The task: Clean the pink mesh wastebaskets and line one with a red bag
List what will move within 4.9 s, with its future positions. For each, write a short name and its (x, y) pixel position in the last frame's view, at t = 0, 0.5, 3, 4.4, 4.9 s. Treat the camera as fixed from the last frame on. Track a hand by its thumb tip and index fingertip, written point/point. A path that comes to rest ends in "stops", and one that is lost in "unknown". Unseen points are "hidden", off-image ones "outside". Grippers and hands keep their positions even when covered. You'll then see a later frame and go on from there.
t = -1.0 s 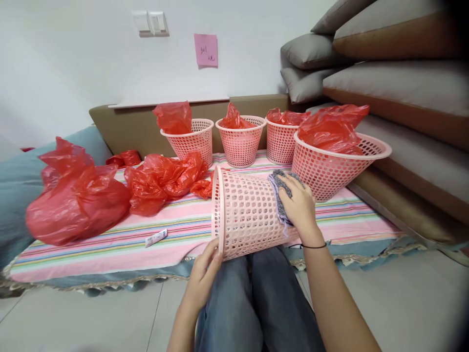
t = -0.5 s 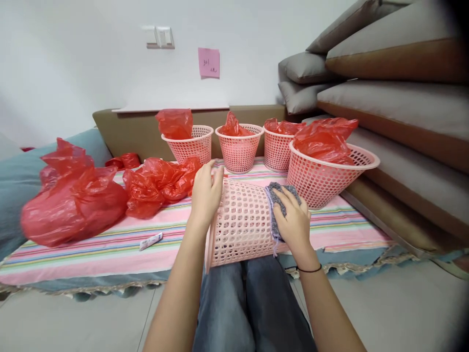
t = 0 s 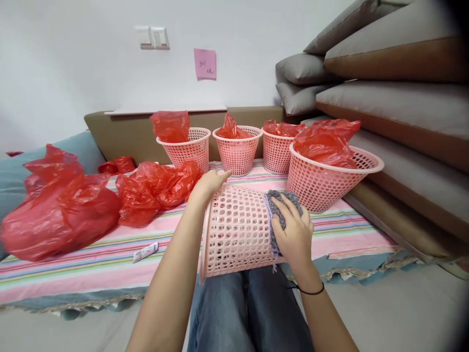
pink mesh wastebasket: (246, 229) (248, 230) (251, 238) stops
gray cleaning cloth: (282, 219) (250, 220) (246, 221) (237, 228) (275, 221)
right hand: (276, 213)/(272, 198) (246, 217)/(242, 197) unknown

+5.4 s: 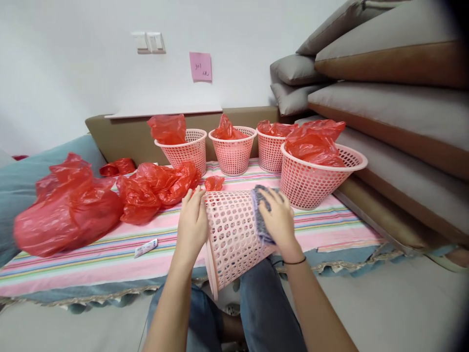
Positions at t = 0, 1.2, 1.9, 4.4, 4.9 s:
pink mesh wastebasket: (243, 231) (239, 230) (238, 233) (244, 242) (233, 236)
gray cleaning cloth: (265, 214) (227, 216) (272, 216) (269, 231) (267, 230)
left hand: (204, 200)/(209, 192) (204, 194)/(210, 186) (214, 230)/(201, 214) (201, 280)/(225, 283) (192, 240)/(212, 239)
right hand: (263, 202)/(258, 190) (217, 208)/(209, 193) (271, 207)/(268, 194) (266, 220)/(259, 201) (266, 221)/(261, 206)

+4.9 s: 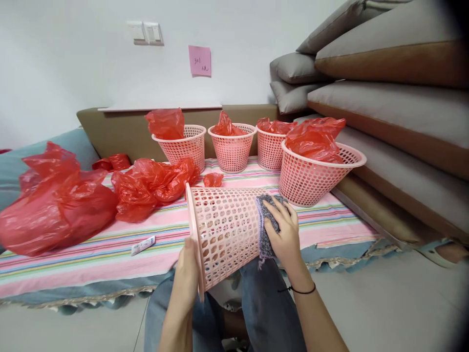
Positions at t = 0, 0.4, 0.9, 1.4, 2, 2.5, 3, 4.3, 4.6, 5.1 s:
pink mesh wastebasket: (236, 231) (252, 227) (256, 224) (256, 221) (251, 223) (253, 224) (251, 221) (253, 223) (252, 219) (248, 228)
gray cleaning cloth: (270, 225) (233, 242) (292, 223) (256, 223) (233, 230) (238, 226) (266, 210) (285, 214) (248, 222) (285, 219)
left hand: (195, 234)/(214, 234) (207, 248)/(222, 256) (220, 243)/(240, 245) (219, 242)/(236, 251) (218, 257)/(231, 279) (220, 257)/(236, 271) (225, 250)/(240, 259) (221, 214)/(219, 191) (228, 239)/(223, 211) (226, 277)/(222, 249)
right hand: (269, 215)/(263, 201) (222, 241)/(209, 218) (292, 209)/(292, 196) (253, 214)/(248, 198) (220, 225)/(210, 204) (234, 216)/(225, 198) (258, 199)/(258, 185) (282, 201)/(278, 190) (244, 217)/(235, 200) (286, 207)/(282, 193)

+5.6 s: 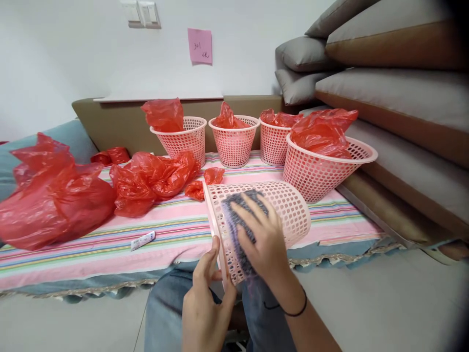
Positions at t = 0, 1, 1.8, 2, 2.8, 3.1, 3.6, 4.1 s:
gray cleaning cloth: (245, 230) (292, 214) (288, 215) (234, 235) (236, 237) (293, 219) (251, 233) (242, 221)
left hand: (223, 273)/(210, 247) (227, 275)/(220, 246) (227, 283)/(217, 264) (225, 283)/(213, 268) (224, 278)/(212, 261) (225, 276)/(213, 256) (222, 278)/(210, 258) (222, 283)/(214, 262)
right hand: (242, 224)/(232, 204) (293, 199)/(288, 186) (287, 203)/(280, 187) (229, 230)/(214, 209) (230, 236)/(215, 214) (298, 208)/(295, 192) (249, 229)/(238, 208) (237, 212)/(224, 193)

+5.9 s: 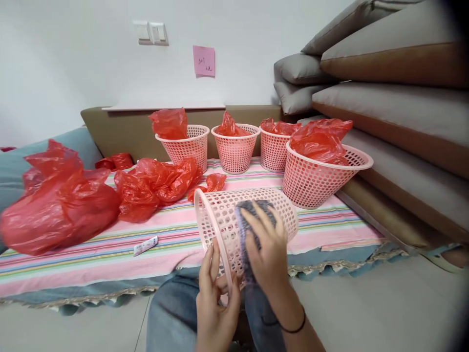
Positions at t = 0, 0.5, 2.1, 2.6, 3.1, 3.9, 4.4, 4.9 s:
pink mesh wastebasket: (245, 231) (242, 235) (239, 233) (244, 228) (241, 232) (240, 236) (245, 227) (262, 214)
gray cleaning cloth: (254, 236) (286, 221) (234, 245) (277, 221) (278, 213) (274, 211) (276, 212) (240, 223)
left hand: (230, 275)/(206, 247) (224, 291)/(207, 269) (216, 253)/(231, 249) (220, 254)/(233, 259) (221, 272)/(236, 267) unknown
right hand: (254, 232)/(242, 211) (287, 209)/(282, 195) (233, 247)/(216, 226) (273, 210)/(268, 195) (276, 202)/(269, 189) (269, 198)/(262, 188) (276, 201)/(267, 190) (223, 224)/(217, 197)

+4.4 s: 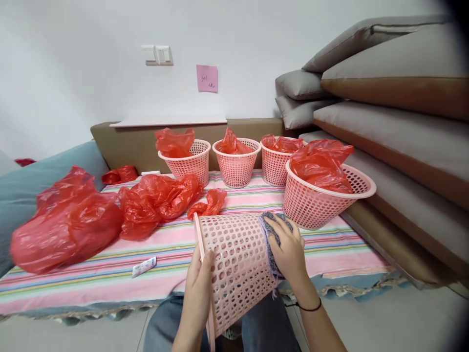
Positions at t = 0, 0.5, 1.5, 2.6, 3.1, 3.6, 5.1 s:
pink mesh wastebasket: (242, 262) (258, 252) (254, 254) stops
gray cleaning cloth: (274, 243) (236, 263) (277, 243) (246, 244) (296, 234) (290, 242) (288, 242)
left hand: (209, 247)/(207, 233) (213, 263)/(222, 251) (221, 275)/(231, 262) (227, 280)/(234, 265) (226, 287)/(238, 275) (238, 244)/(221, 231) (235, 271)/(227, 261)
right hand: (275, 232)/(266, 218) (219, 262)/(214, 234) (273, 231)/(267, 215) (236, 236)/(227, 217) (291, 218)/(284, 207) (290, 229)/(281, 215) (284, 225)/(279, 212)

